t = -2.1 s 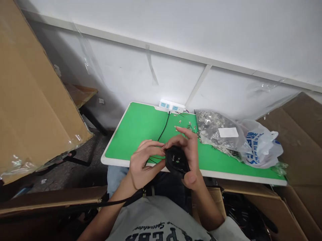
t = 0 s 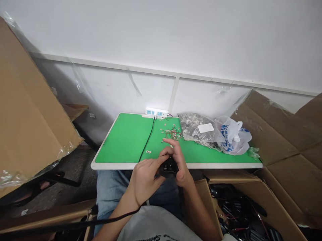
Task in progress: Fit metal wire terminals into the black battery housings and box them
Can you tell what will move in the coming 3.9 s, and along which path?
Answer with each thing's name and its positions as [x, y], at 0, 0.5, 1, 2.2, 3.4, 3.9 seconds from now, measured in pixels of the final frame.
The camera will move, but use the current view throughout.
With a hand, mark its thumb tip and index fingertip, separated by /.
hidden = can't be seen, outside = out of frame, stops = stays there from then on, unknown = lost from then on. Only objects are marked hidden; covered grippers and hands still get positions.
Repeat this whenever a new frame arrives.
black battery housing: [169, 167] [166, 163] hidden [167, 135] [165, 141] [150, 147]
left hand: [162, 168]/[168, 157] [161, 169]/[167, 156] [141, 153]/[136, 138] [112, 153]/[113, 164] [126, 158]/[127, 169] [144, 141]/[147, 156]
right hand: [182, 176]/[163, 140] [179, 166]/[159, 143] unknown

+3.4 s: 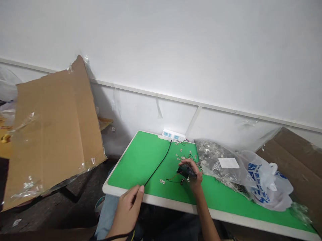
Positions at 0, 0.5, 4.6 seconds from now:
black battery housing: [186, 171] [174, 179] hidden
left hand: [144, 185]/[142, 199] [170, 172]/[168, 189] [175, 191]/[178, 162]
right hand: [202, 171]/[182, 163] [174, 205]/[169, 164] unknown

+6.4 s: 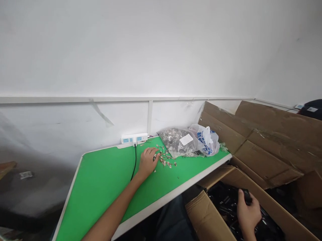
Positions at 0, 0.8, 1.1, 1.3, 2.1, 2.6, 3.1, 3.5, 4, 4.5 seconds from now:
black battery housing: [247, 197] [165, 160] [161, 161] [153, 148] [141, 149] [139, 148] [139, 148] [136, 151] [136, 153] [141, 154]
red wire with metal terminals: hidden hidden hidden hidden hidden hidden [152, 165] [148, 160] [144, 155] [145, 153]
left hand: [158, 154]/[159, 151] [163, 165]/[162, 155] [161, 163]/[160, 159] [154, 153]/[152, 152] [143, 152]/[141, 147] [144, 152]/[139, 148] [141, 154]/[139, 148] [139, 149]/[135, 149] [136, 147]/[142, 147] [142, 148]/[148, 150]
right hand: [239, 189]/[243, 192] [164, 165]/[164, 160] [171, 160]/[163, 153] [167, 148]/[162, 146] [154, 165]/[151, 161] [148, 169]/[147, 165] [148, 162]/[148, 164] [148, 161]/[146, 164] [146, 155]/[144, 156] [146, 155]/[144, 155]

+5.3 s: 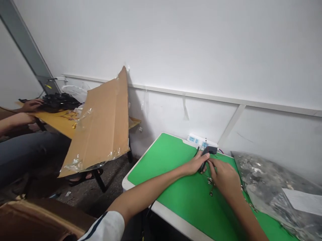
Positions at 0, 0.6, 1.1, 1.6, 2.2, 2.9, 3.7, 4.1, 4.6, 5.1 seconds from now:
black battery housing: [207, 157] [210, 161] [209, 158] [210, 160] [209, 159] [212, 156] [215, 157] [218, 159] [221, 160] [217, 157]
red wire with metal terminals: [208, 161] [210, 160] [210, 156] [209, 157] [209, 156] [210, 155] [206, 152] [209, 157] [211, 158] [209, 156]
left hand: [209, 153]/[208, 157] [211, 156]/[211, 157] [211, 154]/[210, 156] [209, 152]/[212, 159] [211, 155]/[211, 158] [213, 156]/[211, 154] [213, 163]/[216, 147] [216, 167]/[218, 147] [219, 169]/[221, 147] [218, 160]/[217, 151]
right hand: [209, 162]/[207, 163] [210, 160]/[211, 162] [210, 157]/[210, 158] [210, 158]/[209, 160] [210, 158]/[209, 159] [210, 155]/[218, 143] [214, 167]/[225, 149] [217, 169]/[226, 151] [219, 169]/[230, 153] [215, 163]/[231, 148]

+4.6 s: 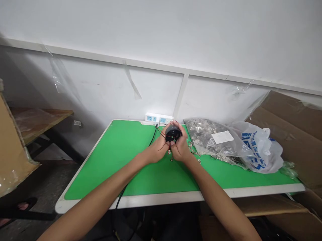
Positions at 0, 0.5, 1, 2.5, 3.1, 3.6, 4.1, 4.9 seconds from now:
left hand: [173, 142]/[172, 122] [171, 134]/[171, 126] [168, 129]/[169, 132] [168, 143]/[170, 128] [169, 143]/[171, 128] [168, 143]/[171, 128] [170, 146]/[171, 129] [168, 144]/[170, 129]
right hand: [172, 142]/[179, 124] [169, 138]/[179, 120] [171, 134]/[170, 134] [169, 132]/[169, 135] [173, 130]/[173, 130] [170, 133]/[171, 137] stops

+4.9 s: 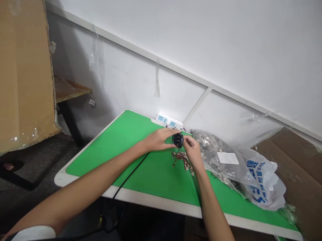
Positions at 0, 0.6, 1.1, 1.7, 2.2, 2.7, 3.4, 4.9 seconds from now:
black battery housing: [178, 140] [177, 143] [176, 142] [177, 137] [182, 142] [182, 141] [180, 141] [186, 149]
left hand: [177, 148]/[183, 133] [177, 150]/[182, 136] [176, 149]/[181, 136] [177, 145]/[178, 130] [178, 148]/[185, 136] [178, 147]/[184, 134] [174, 146]/[182, 135] [180, 153]/[192, 137]
right hand: [180, 137]/[179, 140] [179, 139]/[179, 141] [179, 138]/[178, 141] [182, 136]/[188, 128] [185, 136]/[186, 130] [186, 134]/[179, 131] [181, 136]/[179, 132] unknown

